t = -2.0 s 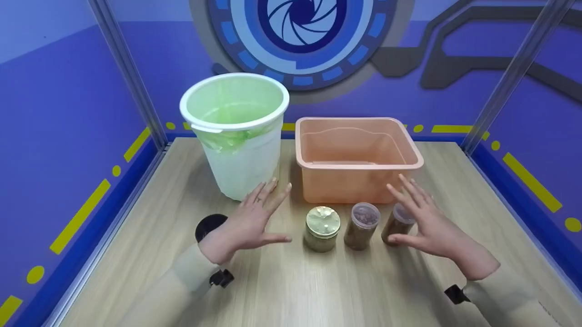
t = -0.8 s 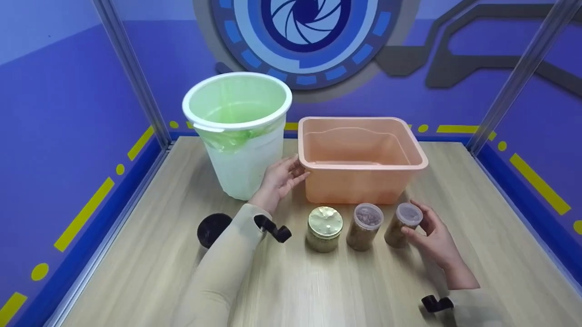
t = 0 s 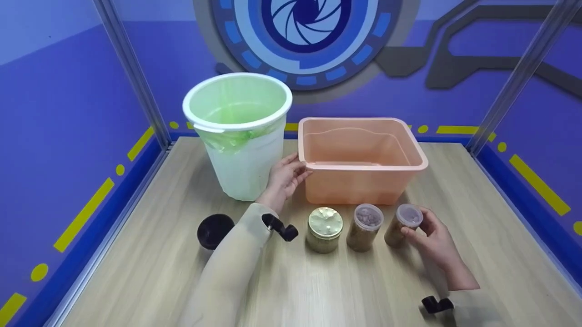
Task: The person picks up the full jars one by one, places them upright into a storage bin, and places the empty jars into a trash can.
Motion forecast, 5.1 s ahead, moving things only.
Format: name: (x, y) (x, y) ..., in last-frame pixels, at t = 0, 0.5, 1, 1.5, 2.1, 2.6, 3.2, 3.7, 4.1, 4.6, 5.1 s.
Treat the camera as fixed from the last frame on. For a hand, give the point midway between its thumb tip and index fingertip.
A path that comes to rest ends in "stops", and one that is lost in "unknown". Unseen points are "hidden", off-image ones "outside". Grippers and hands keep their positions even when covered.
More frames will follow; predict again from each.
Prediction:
slim clear-lidded jar of brown grains: (403, 225) (411, 208) (383, 138) (331, 145) (320, 161) stops
right hand: (407, 221) (416, 202) (388, 133) (334, 138) (322, 162) (322, 165) (333, 148) (366, 170) (370, 212) (365, 224) (366, 222)

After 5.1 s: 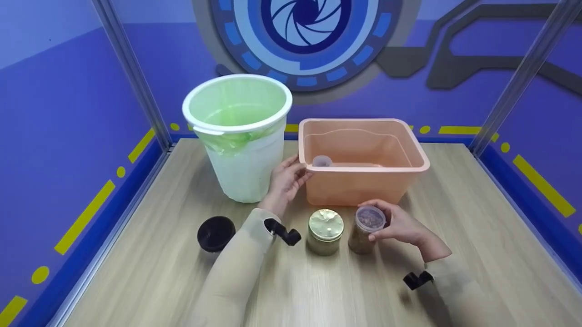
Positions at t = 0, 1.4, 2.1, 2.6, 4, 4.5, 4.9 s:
clear-lidded jar of reddish-brown food: (366, 229) (353, 146) (346, 160) stops
right hand: (367, 225) (354, 140) (347, 164) (348, 164) (368, 169) (337, 218) (328, 229)

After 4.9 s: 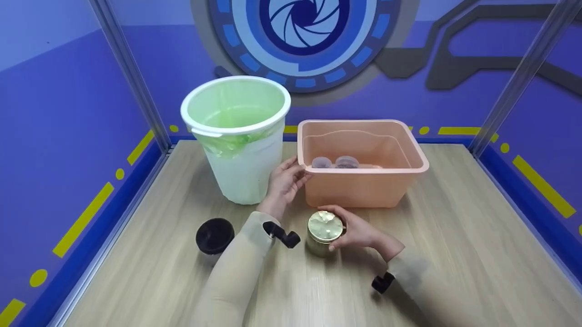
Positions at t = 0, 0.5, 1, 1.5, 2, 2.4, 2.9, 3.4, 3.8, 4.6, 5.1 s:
gold-lidded jar of green beans: (324, 233) (324, 233) (330, 223) (351, 174) (375, 138) (378, 148) (369, 162) (368, 165) (368, 166) stops
left hand: (305, 164) (305, 164) (305, 164) (305, 163) (305, 164) (306, 164) (306, 164) (306, 163) (306, 164) (305, 164) (271, 176)
right hand: (327, 230) (327, 232) (333, 219) (357, 171) (378, 136) (380, 147) (376, 167) (379, 168) (379, 166) (381, 168) (366, 132)

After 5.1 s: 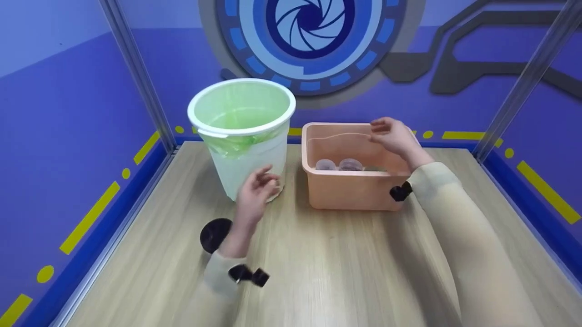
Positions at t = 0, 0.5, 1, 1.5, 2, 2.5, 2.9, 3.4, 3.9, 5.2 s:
empty black-lidded jar: (217, 241) (217, 241) (217, 241) (221, 243) (221, 244) (218, 227) (212, 170) (216, 98) (221, 101) hidden
left hand: (275, 177) (200, 195) (214, 222) (221, 235) (222, 238) (217, 222) (206, 168) (212, 98) (218, 98) unknown
right hand: (370, 135) (333, 111) (294, 117) (287, 119) stops

